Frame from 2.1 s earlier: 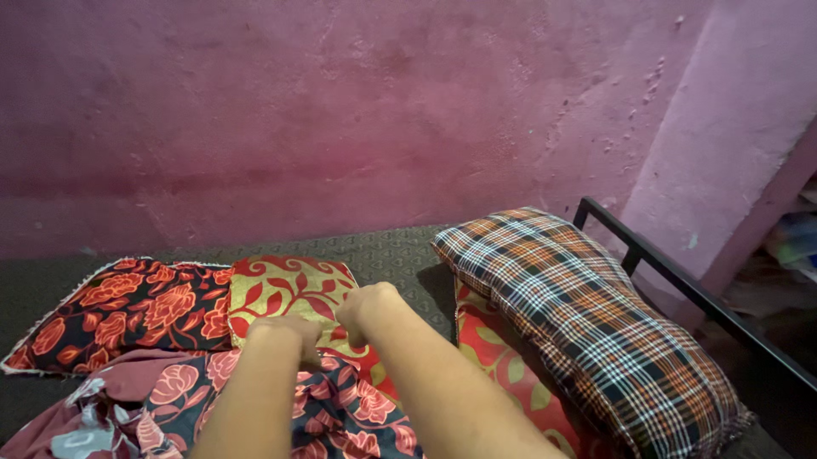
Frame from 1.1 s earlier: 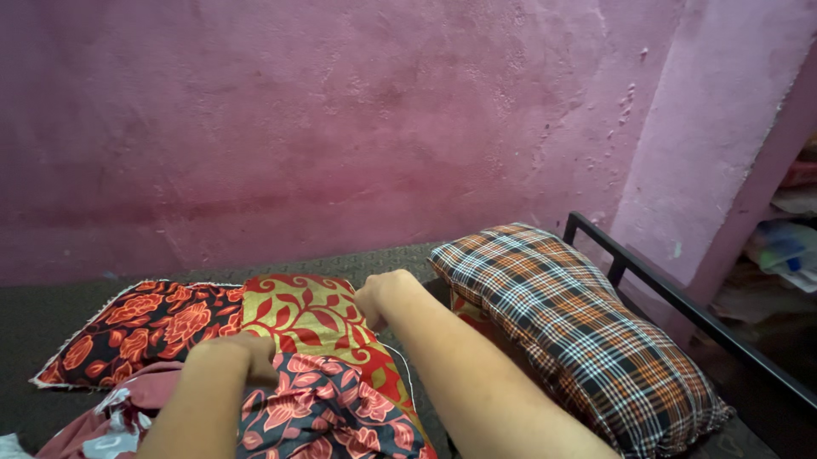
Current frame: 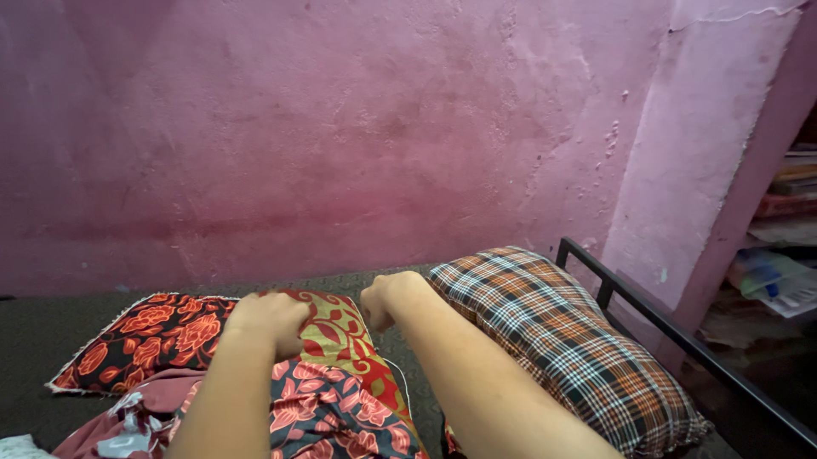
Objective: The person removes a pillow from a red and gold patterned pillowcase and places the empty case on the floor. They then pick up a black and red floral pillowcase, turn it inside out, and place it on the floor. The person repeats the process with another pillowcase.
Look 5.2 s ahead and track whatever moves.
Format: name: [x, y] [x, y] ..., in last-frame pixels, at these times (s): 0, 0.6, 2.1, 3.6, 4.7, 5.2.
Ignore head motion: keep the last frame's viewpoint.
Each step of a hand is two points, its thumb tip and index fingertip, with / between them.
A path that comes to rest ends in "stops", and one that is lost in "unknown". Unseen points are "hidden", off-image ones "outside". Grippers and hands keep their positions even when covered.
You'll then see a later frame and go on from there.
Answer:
dark pillowcase with pink-red flowers: [325, 414] [325, 414] [301, 441] [348, 208] [232, 266] [186, 412]
left hand: [294, 339]/[295, 327] [241, 207]/[303, 204] [273, 380]/[251, 372] [278, 176]/[251, 205] [230, 261]/[194, 237] [220, 321]/[172, 280]
right hand: [382, 332]/[373, 320] [226, 213]/[273, 143] [312, 354]/[337, 323] [363, 224]/[340, 224] [293, 323]/[301, 287] [296, 324]/[306, 296]

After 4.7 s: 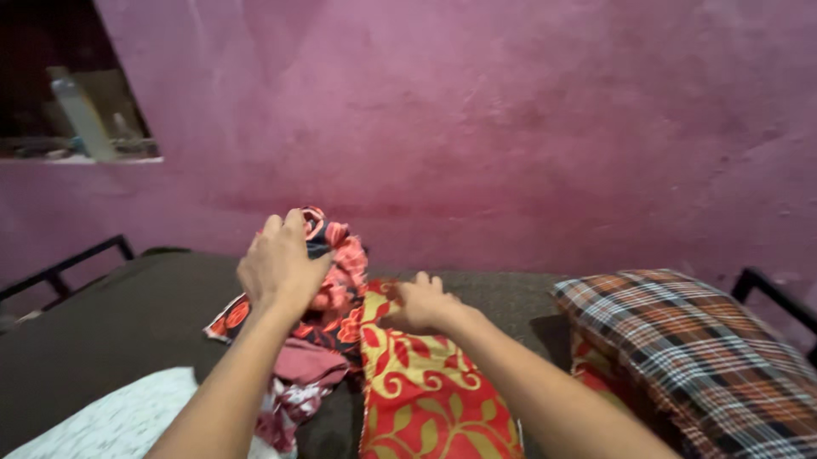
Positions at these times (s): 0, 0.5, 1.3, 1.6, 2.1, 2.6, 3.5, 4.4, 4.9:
dark pillowcase with pink-red flowers: [329, 261] [270, 407] stops
large red and gold pillow: [428, 389] [428, 389] [428, 389] [428, 389] [433, 400] [459, 387] [597, 330] [653, 380] [653, 380]
left hand: [327, 256]/[298, 229] [315, 312]/[278, 267] [432, 314]/[410, 312] [413, 365]/[393, 346] [410, 403]/[397, 393] [473, 319]/[459, 303] [504, 256]/[507, 249] [418, 332]/[368, 308] [394, 364]/[363, 348]
right hand: [382, 327]/[393, 289] [385, 327]/[398, 297] [476, 358]/[481, 339] [508, 379]/[506, 360] [537, 379]/[530, 361] [503, 322]/[511, 317] [610, 165]/[652, 131] [483, 358]/[475, 330] [479, 363]/[474, 349]

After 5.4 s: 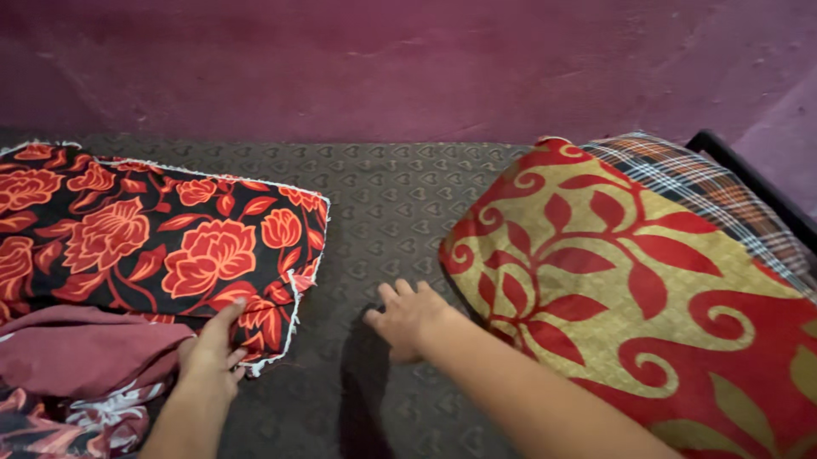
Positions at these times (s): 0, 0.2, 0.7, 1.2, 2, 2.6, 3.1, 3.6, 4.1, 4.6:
dark pillowcase with pink-red flowers: [32, 427] [32, 427] [32, 427] [32, 427] [32, 427] [32, 427] [32, 427] [32, 427] [32, 427] outside
large red and gold pillow: [651, 306] [651, 306] [651, 306] [651, 306] [651, 306] [638, 369] [649, 406] outside outside outside
black and red floral pillowcase with white trim: [140, 242] [133, 243] [136, 244] [175, 277] [214, 393] stops
left hand: [241, 308]/[222, 332] [242, 301]/[231, 320] [245, 294]/[239, 292] [324, 337]/[301, 355] [501, 350]/[479, 296] [651, 355]/[642, 248] [465, 305]/[453, 256] [233, 324]/[220, 278] [109, 369]/[100, 369] [92, 418]/[59, 366]
right hand: [396, 357]/[373, 317] [371, 404]/[333, 338] [386, 377]/[365, 332] [433, 291]/[425, 267] [583, 324]/[569, 268] [643, 282]/[705, 248] [631, 277]/[653, 237] [672, 289]/[665, 203] [248, 340]/[233, 308] [317, 353]/[312, 330]

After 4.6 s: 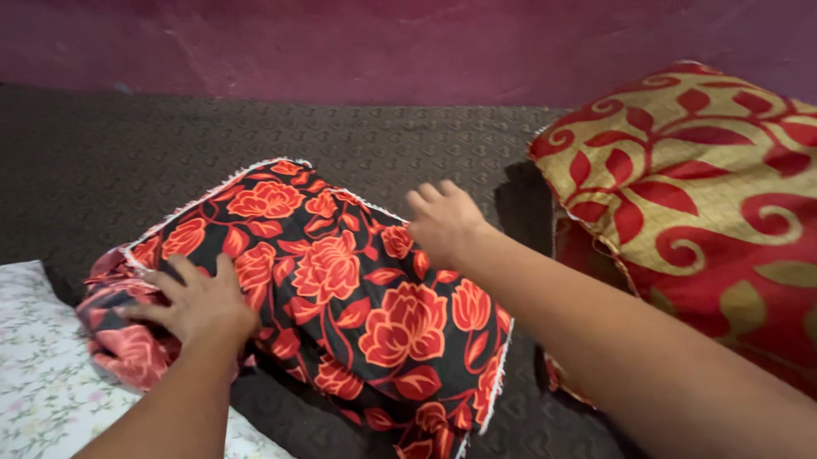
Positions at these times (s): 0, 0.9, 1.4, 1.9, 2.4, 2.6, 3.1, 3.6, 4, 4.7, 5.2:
dark pillowcase with pink-red flowers: [128, 334] outside [19, 335] [19, 335] [19, 335] [19, 335] hidden hidden hidden hidden hidden
black and red floral pillowcase with white trim: [338, 287] [338, 287] [338, 287] [336, 297] [348, 283] [361, 265] outside [414, 78] [411, 190] [392, 191] [392, 237]
left hand: [244, 305]/[217, 261] outside [224, 301]/[188, 277] [266, 272]/[160, 302] [272, 261]/[189, 292] [277, 220]/[199, 233] outside outside outside [324, 86]/[277, 88] [354, 294]/[359, 241]
right hand: [437, 253]/[428, 238] [414, 234]/[405, 212] [426, 243]/[412, 223] [465, 264]/[451, 246] [456, 261]/[445, 242] [459, 247]/[447, 225] [424, 119]/[487, 57] outside/[525, 79] outside/[500, 59] [483, 146]/[499, 148] [418, 323]/[415, 284]

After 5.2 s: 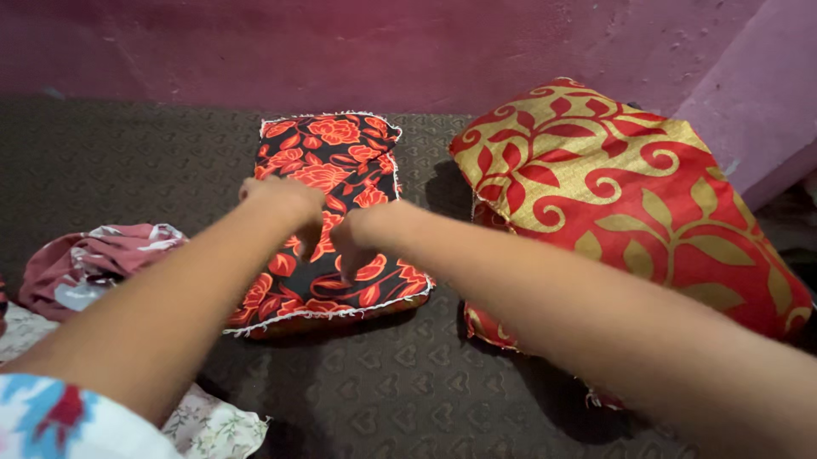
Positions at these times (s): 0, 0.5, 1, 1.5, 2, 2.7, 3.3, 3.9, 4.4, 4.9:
black and red floral pillowcase with white trim: [329, 217] [319, 213] [319, 213] [328, 194] [325, 197] [325, 199] [316, 202] [298, 134] [321, 211] [317, 244]
small red and gold pillow: [338, 325] [338, 325] [338, 325] [315, 293] [341, 304] [380, 285] [349, 279] outside [335, 84] [368, 148]
left hand: [299, 262]/[302, 223] [281, 313]/[329, 234] [285, 328]/[331, 250] [183, 196]/[188, 186] [260, 220]/[281, 211] [407, 233]/[397, 221] [403, 270]/[408, 249] [304, 4]/outside [284, 111]/[276, 82] [291, 131]/[289, 148]
right hand: [353, 283]/[351, 256] [349, 338]/[329, 327] [364, 326]/[318, 323] [380, 311]/[366, 305] [395, 289]/[381, 279] [401, 238]/[396, 231] [393, 228]/[391, 224] [324, 104]/outside [350, 158]/[372, 89] [392, 161]/[371, 118]

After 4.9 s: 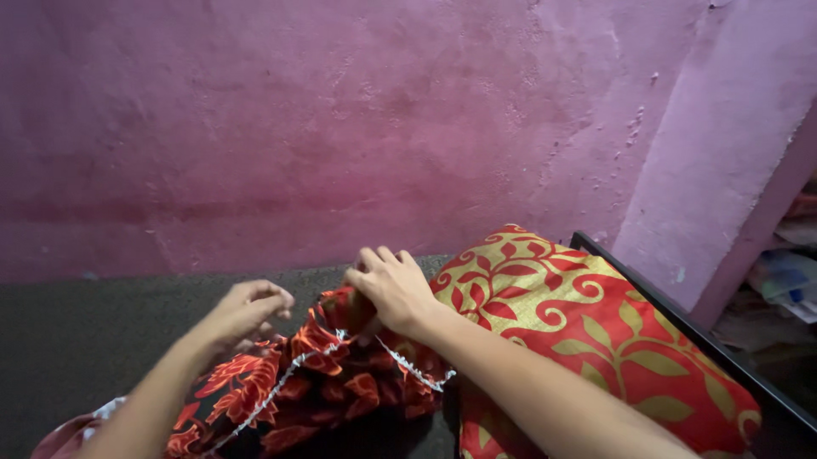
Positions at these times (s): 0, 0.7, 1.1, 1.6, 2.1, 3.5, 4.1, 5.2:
black and red floral pillowcase with white trim: [313, 389] [309, 386] [290, 392] [285, 405] [224, 408] [262, 420] [271, 408] [218, 400]
small red and gold pillow: [347, 310] [421, 314] [384, 345] [384, 352] [393, 375] [409, 458] stops
left hand: [291, 294]/[290, 307] [353, 302]/[343, 308] [254, 385]/[250, 374] [281, 334]/[247, 331] [340, 420]/[334, 370] [327, 407]/[333, 375] [416, 441]/[416, 398] [351, 365]/[362, 345]
right hand: [372, 308]/[353, 278] [367, 346]/[347, 288] [390, 338]/[359, 296] [398, 336]/[369, 298] [408, 365]/[373, 332] [398, 371]/[395, 360] [426, 383]/[421, 368] [421, 369]/[423, 364]

